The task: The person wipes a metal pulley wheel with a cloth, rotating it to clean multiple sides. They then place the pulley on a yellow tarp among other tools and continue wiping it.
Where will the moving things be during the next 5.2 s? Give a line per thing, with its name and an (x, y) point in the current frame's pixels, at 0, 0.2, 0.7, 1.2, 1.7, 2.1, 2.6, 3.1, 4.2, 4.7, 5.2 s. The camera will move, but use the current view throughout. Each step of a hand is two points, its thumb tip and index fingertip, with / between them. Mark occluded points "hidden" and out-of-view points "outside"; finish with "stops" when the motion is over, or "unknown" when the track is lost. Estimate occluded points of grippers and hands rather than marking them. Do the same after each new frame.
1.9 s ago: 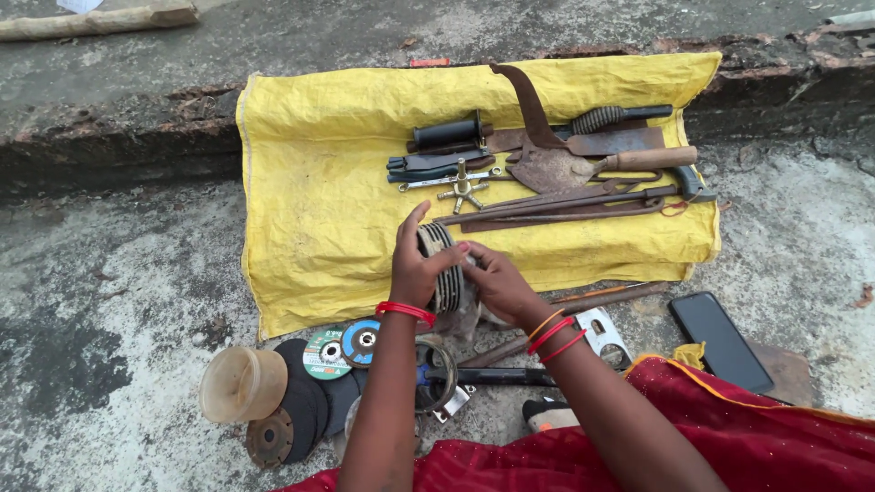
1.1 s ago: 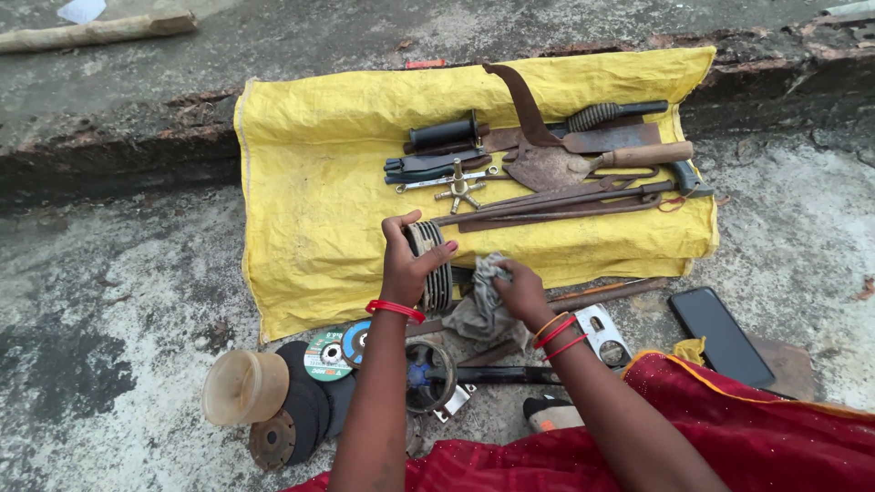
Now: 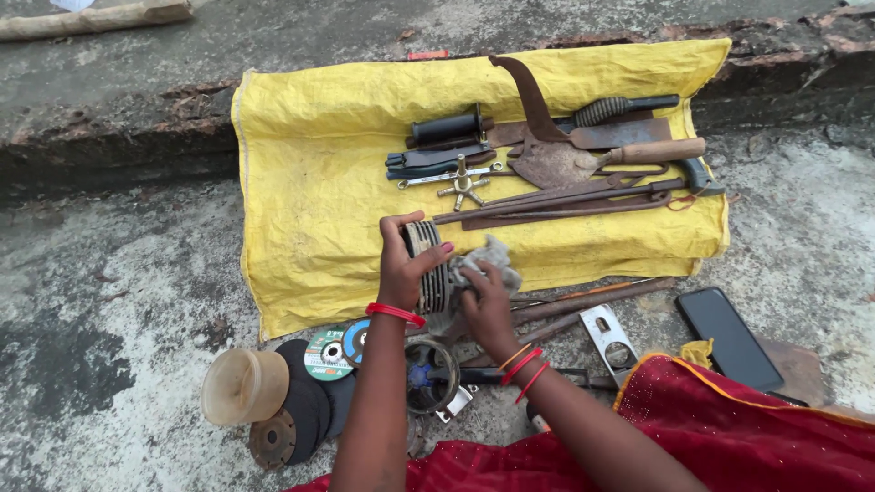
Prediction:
grooved wheel with blue hub and black bracket: (431, 269) (431, 271) (436, 260) (430, 256) (424, 254) (424, 253) (428, 251) (415, 253) (409, 229) (429, 215) (444, 213)
grey striped cloth: (485, 271) (475, 301) (483, 271) (473, 284) (474, 302) (471, 308) (462, 301) (473, 269) (481, 323) (546, 259) (516, 248)
left hand: (440, 247)/(416, 219) (448, 248)/(419, 219) (447, 235)/(421, 208) (445, 231)/(419, 203) (438, 232)/(414, 203) (438, 234)/(414, 203) (442, 231)/(416, 202) (427, 231)/(404, 202) (408, 210)/(380, 173) (426, 197)/(393, 171) (446, 188)/(418, 160)
right hand: (466, 292)/(462, 271) (490, 295)/(485, 276) (452, 281)/(443, 256) (475, 285)/(467, 263) (487, 291)/(482, 272) (482, 298)/(480, 282) (473, 270)/(461, 253) (451, 278)/(443, 257) (504, 296)/(501, 290) (545, 218)/(537, 203) (502, 215)/(487, 201)

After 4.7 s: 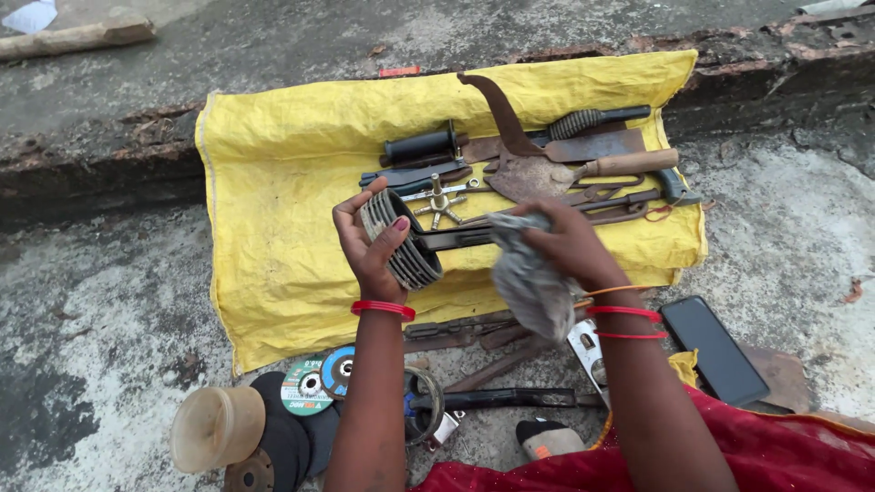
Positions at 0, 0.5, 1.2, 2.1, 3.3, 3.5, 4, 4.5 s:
grooved wheel with blue hub and black bracket: (407, 241) (422, 237) (414, 252) (467, 227) (439, 238) (440, 241) (413, 239) (410, 162)
grey striped cloth: (529, 277) (497, 268) (520, 288) (512, 272) (507, 291) (508, 296) (532, 324) (532, 324)
left hand: (403, 223)/(369, 196) (423, 212)/(395, 184) (411, 233)/(382, 206) (451, 185)/(415, 203) (397, 225)/(398, 242) (398, 228)/(400, 243) (353, 228)/(379, 237) (346, 209)/(380, 215)
right hand: (527, 235)/(518, 220) (483, 235)/(467, 221) (538, 256)/(528, 244) (532, 237)/(533, 215) (517, 269)/(512, 239) (526, 276)/(529, 253) (477, 282)/(475, 229) (500, 193)/(503, 188)

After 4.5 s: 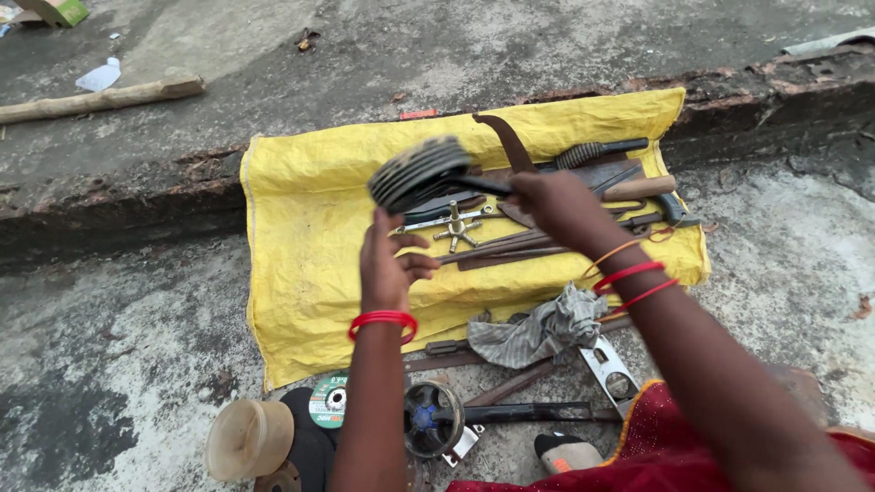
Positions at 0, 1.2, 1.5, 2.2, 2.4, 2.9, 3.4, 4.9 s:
grooved wheel with blue hub and black bracket: (431, 175) (562, 74) (540, 58) (581, 53) (614, 94) (675, 105) (671, 131) (649, 139)
left hand: (375, 215)/(404, 222) (525, 98)/(508, 92) (503, 76)/(487, 80) (518, 49)/(501, 31) (575, 94)/(560, 73) (597, 191)/(588, 168) (578, 181)/(582, 164) (539, 190)/(542, 180)
right hand: (511, 201)/(514, 198) (642, 87)/(654, 97) (609, 70)/(617, 79) (597, 67)/(595, 79) (612, 64)/(609, 73) (636, 141)/(629, 147) (631, 150)/(619, 154) (597, 173)/(593, 179)

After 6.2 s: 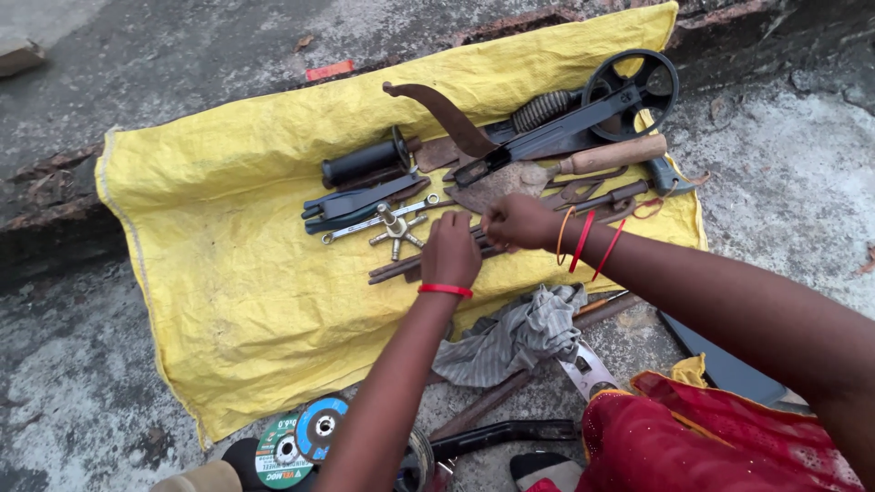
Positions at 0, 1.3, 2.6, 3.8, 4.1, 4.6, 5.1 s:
grooved wheel with blue hub and black bracket: (417, 462) (417, 462) (383, 429) (474, 266) (459, 282) (409, 399) (428, 414)
grey striped cloth: (517, 338) (517, 338) (517, 338) (517, 338) (517, 338) (532, 327) (523, 318)
left hand: (470, 236)/(468, 219) (425, 369)/(409, 353) (434, 380)/(435, 373) (416, 396)/(397, 386) (403, 387)/(388, 367) (342, 465)/(338, 406) (382, 428)/(385, 392)
right hand: (487, 230)/(487, 234) (424, 381)/(421, 361) (439, 436)/(433, 421) (454, 276)/(449, 284) (446, 279)/(437, 292) (509, 357)/(495, 324) (523, 268)/(520, 258)

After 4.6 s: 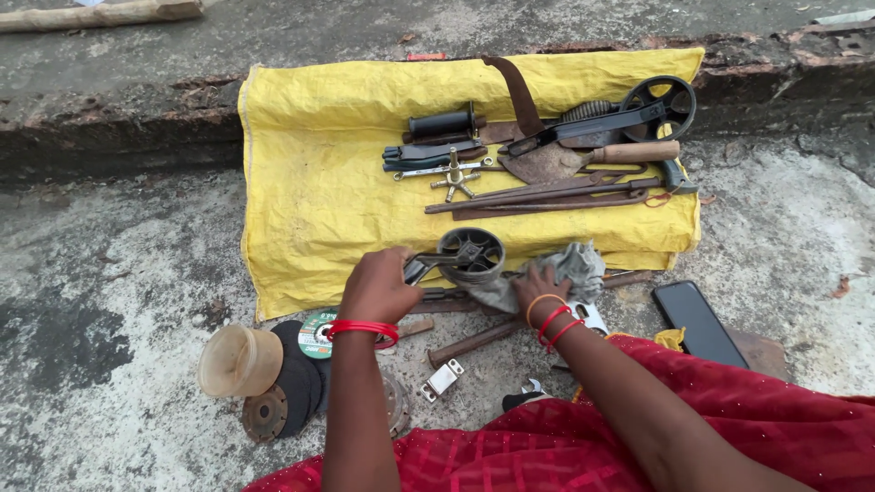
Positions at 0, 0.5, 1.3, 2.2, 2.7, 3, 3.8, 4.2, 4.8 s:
grooved wheel with blue hub and black bracket: (468, 256) (475, 281) (492, 261) (498, 260) (492, 281) (491, 282) (485, 286) (474, 270) hidden
grey striped cloth: (550, 276) (546, 262) (601, 165) (556, 255) hidden (582, 91) hidden (550, 210) (576, 133)
left hand: (411, 291)/(412, 256) (437, 285)/(444, 261) (471, 223)/(476, 220) (476, 168)/(472, 168) (439, 162)/(478, 171) (448, 163)/(482, 184) (478, 170)/(481, 189) (468, 173)/(474, 200) (466, 178)/(459, 210)
right hand: (524, 311)/(515, 284) (548, 232)/(546, 227) (649, 89)/(642, 106) (555, 252)/(566, 238) (465, 214)/(465, 200) (480, 222)/(475, 209) (472, 219)/(472, 203) (495, 240)/(499, 229) (458, 230)/(462, 217)

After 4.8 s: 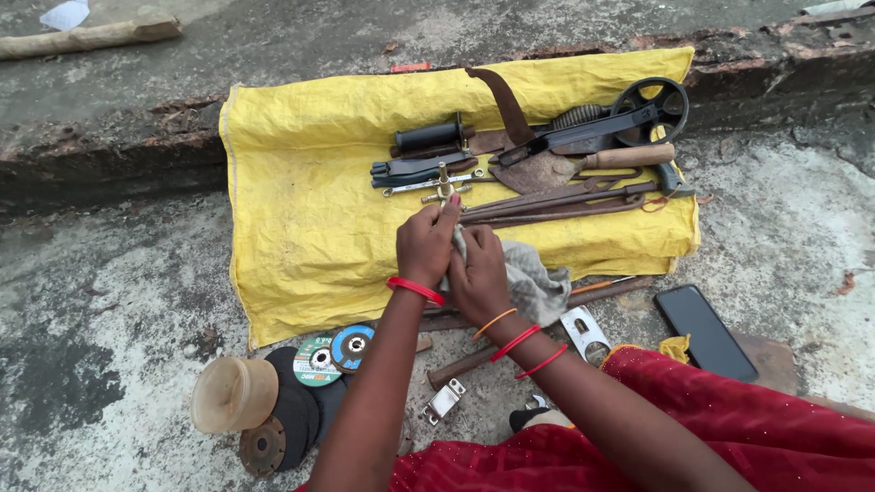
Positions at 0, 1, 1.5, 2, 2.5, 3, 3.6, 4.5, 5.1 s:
grooved wheel with blue hub and black bracket: hidden (452, 263) (466, 276) (487, 290) (503, 302) (500, 301) (481, 301) hidden hidden
grey striped cloth: (524, 280) (516, 285) (510, 296) (521, 307) (536, 308) (532, 314) (501, 287) (511, 296) (520, 287)
left hand: (457, 197)/(452, 229) (441, 225)/(435, 234) (437, 238)/(432, 245) (467, 280)/(454, 271) (479, 288)/(488, 280) (478, 250)/(473, 239) (477, 231)/(475, 219) (453, 221)/(460, 218) (467, 225)/(469, 213)
right hand: (451, 251)/(455, 237) (479, 262)/(479, 259) (493, 292)/(488, 290) (542, 278)/(545, 280) (534, 289)/(542, 265) (526, 309)/(529, 275) (480, 247)/(478, 218) (452, 275)/(447, 242) (475, 294)/(472, 263)

